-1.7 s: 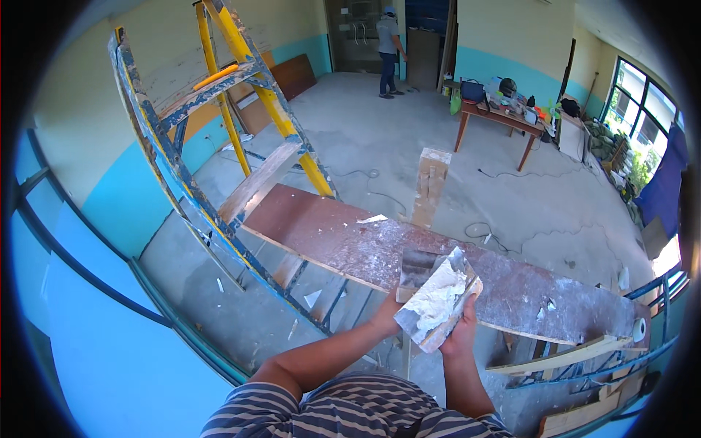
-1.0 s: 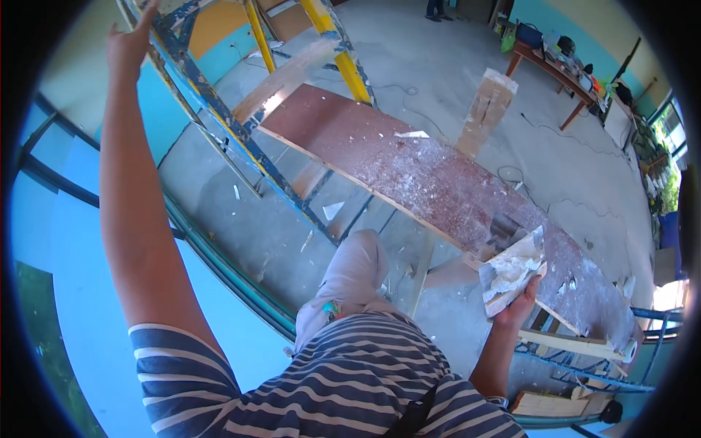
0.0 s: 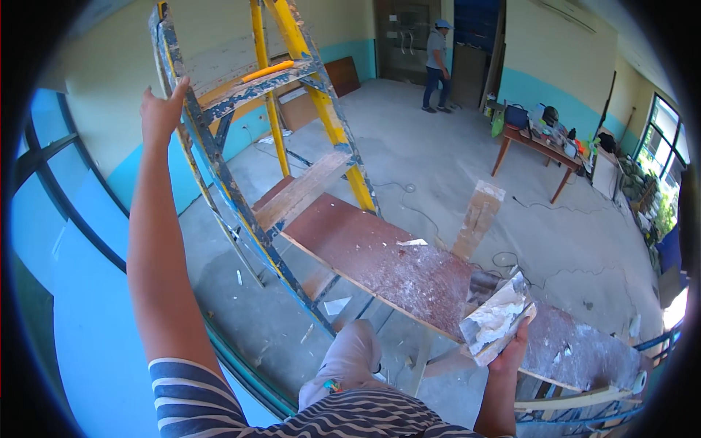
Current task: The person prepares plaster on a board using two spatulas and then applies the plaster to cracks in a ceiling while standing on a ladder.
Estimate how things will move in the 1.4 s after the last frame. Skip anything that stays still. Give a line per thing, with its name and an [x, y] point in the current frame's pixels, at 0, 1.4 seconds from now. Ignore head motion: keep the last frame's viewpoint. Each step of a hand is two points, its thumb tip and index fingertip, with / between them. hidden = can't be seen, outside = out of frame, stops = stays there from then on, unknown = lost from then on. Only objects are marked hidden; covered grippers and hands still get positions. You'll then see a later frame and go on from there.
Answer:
wide spatula loaded with plaster: [498, 319] [445, 150]
wide steel spatula with wooden grip: [483, 288] [422, 137]
left hand: [188, 79]/[145, 88] [129, 27]/[136, 34]
right hand: [526, 316]/[510, 300] [471, 136]/[453, 137]

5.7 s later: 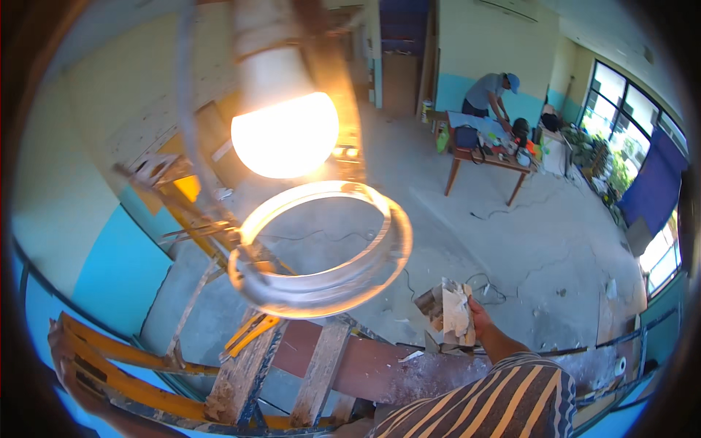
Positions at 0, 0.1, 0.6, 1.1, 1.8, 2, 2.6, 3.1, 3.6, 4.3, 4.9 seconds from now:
wide spatula loaded with plaster: [457, 312] [461, 310] [483, 309] [508, 275] [501, 235] [512, 237] [540, 219] [560, 197] [572, 198] [603, 158] [669, 141]
wide steel spatula with wooden grip: [429, 304] [435, 305] [454, 284] [478, 254] [463, 217] [477, 218] [505, 203] [523, 184] [529, 178] [565, 123] [634, 90]
left hand: [59, 365]/[68, 361] [64, 358]/[73, 353] [90, 379]/[96, 372] [72, 363]/[85, 361] [78, 366]/[88, 353] [85, 367]/[88, 346] [88, 352]/[92, 348] [110, 375]/[107, 365] [321, 232]/[311, 226] [462, 192]/[449, 201] [609, 162]/[593, 167]
right hand: [470, 296]/[451, 301] [474, 295]/[455, 300] [498, 287]/[479, 291] [534, 259]/[511, 261] [525, 214]/[503, 218] [536, 216]/[514, 220] [561, 199]/[540, 202] [576, 177]/[556, 182] [585, 171]/[567, 186] [620, 146]/[602, 147] unknown

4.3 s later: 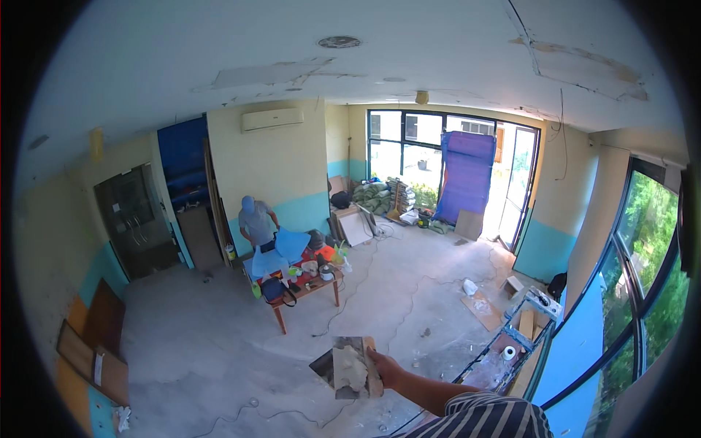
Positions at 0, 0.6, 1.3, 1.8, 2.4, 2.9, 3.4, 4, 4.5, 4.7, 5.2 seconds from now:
wide spatula loaded with plaster: [357, 368] [391, 371] [455, 395] [475, 383] [460, 360] [467, 345] [464, 343] [458, 335] [463, 330] [475, 329] hidden
wide steel spatula with wooden grip: [322, 367] [355, 359] [356, 370] [328, 403] [411, 369] [433, 355] [438, 348] [436, 315] [413, 128] [422, 10] hidden
left hand: [292, 437]/outside [349, 406]/[344, 403] [342, 374]/[348, 369] [322, 403]/[316, 398] [403, 375]/[395, 368] [429, 370]/[434, 364] [438, 362]/[440, 351] [436, 320]/[435, 316] [419, 139]/[397, 121] [424, 16]/outside unknown
right hand: [368, 349]/[355, 356] [417, 354]/[393, 356] [484, 380]/[460, 379] [501, 374]/[483, 370] [480, 349]/[462, 351] [484, 330]/[467, 334] [481, 327]/[464, 333] [476, 319]/[457, 323] [483, 317]/[464, 319] [496, 322]/[478, 323] [503, 326]/[487, 326]

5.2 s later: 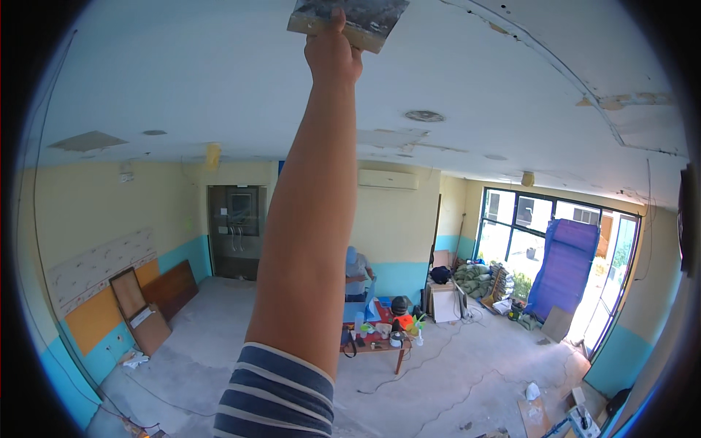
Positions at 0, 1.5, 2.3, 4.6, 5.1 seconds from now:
wide spatula loaded with plaster: hidden [473, 434] [454, 428] hidden hidden
wide steel spatula with wooden grip: [347, 19] [306, 9] outside outside outside
left hand: [338, 12]/[330, 12] [298, 12]/[299, 19] outside outside outside
right hand: [495, 434]/[481, 429] outside/[481, 435] [477, 431]/[462, 425] unknown

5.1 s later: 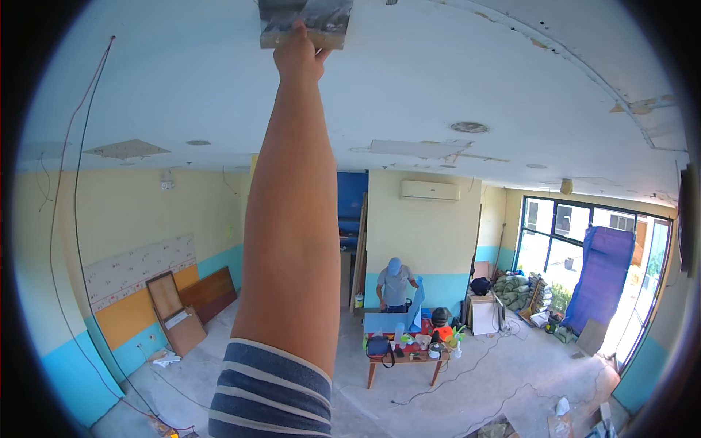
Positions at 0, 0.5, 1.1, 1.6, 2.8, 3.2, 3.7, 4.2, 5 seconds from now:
wide spatula loaded with plaster: hidden [485, 432] [474, 428] [477, 431] [463, 428] [481, 429] [482, 428] outside outside
wide steel spatula with wooden grip: [305, 21] [362, 2] outside outside [264, 17] [269, 19] [290, 27] outside [428, 422]
left hand: [296, 24]/[299, 31] [339, 14]/outside outside outside [257, 15]/[251, 24] [259, 27]/[263, 27] [272, 29]/[262, 20] outside [422, 418]/[415, 403]

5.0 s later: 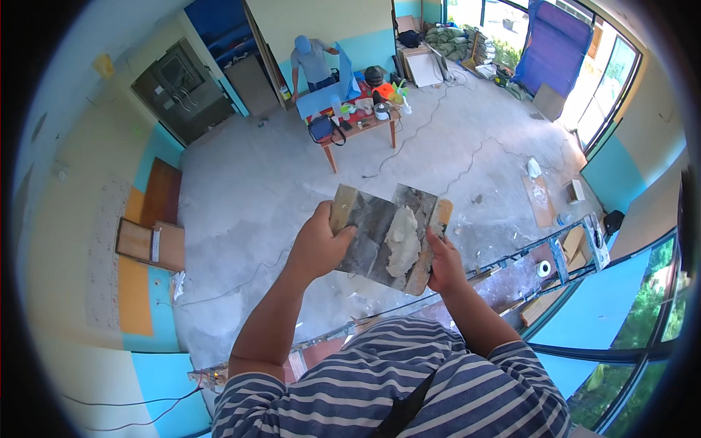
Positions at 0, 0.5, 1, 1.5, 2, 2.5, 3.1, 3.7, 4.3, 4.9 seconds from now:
wide spatula loaded with plaster: [411, 239] [403, 239] [409, 222] [481, 202] [495, 200] [471, 198] [460, 198] [466, 217] [442, 218] [429, 227]
wide steel spatula with wooden grip: [363, 230] [354, 193] hidden hidden hidden hidden hidden hidden hidden [325, 188]
left hand: [351, 228]/[336, 207] [344, 208]/[331, 191] unknown
right hand: [431, 229]/[420, 223] [423, 231]/[414, 225] [431, 215]/[416, 210] [497, 213]/[484, 206] [495, 213]/[482, 206] [483, 213]/[471, 205] [477, 218]/[465, 209] [482, 238]/[474, 226] [461, 228]/[450, 219] [456, 225]/[436, 224]

